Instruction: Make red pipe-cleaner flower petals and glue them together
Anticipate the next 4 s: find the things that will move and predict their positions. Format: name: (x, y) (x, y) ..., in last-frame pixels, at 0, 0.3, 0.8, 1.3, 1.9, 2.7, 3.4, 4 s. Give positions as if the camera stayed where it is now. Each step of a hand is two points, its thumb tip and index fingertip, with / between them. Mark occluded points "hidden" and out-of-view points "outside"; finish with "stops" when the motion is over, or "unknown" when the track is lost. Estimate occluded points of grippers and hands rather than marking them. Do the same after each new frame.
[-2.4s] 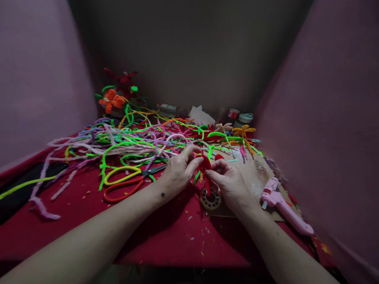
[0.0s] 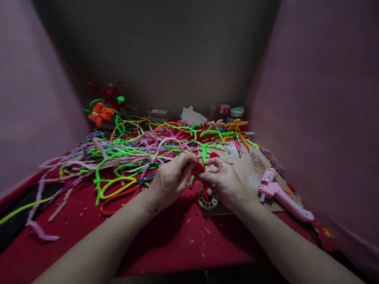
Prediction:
red pipe-cleaner petal: (198, 169) (198, 170) (200, 176) (199, 175) (200, 168) (201, 169) (200, 181) (203, 162)
left hand: (193, 167)/(196, 165) (192, 166)/(195, 167) (196, 173)/(199, 176) (195, 172)/(198, 172) (194, 170)/(198, 165) (191, 173)/(199, 170) (181, 195)/(200, 184) (182, 172)/(181, 172)
right hand: (198, 174)/(206, 166) (199, 175)/(203, 173) (198, 183)/(204, 190) (197, 184)/(199, 192) (204, 172)/(200, 182) (208, 175)/(198, 175) (209, 182)/(197, 173) (201, 167)/(201, 177)

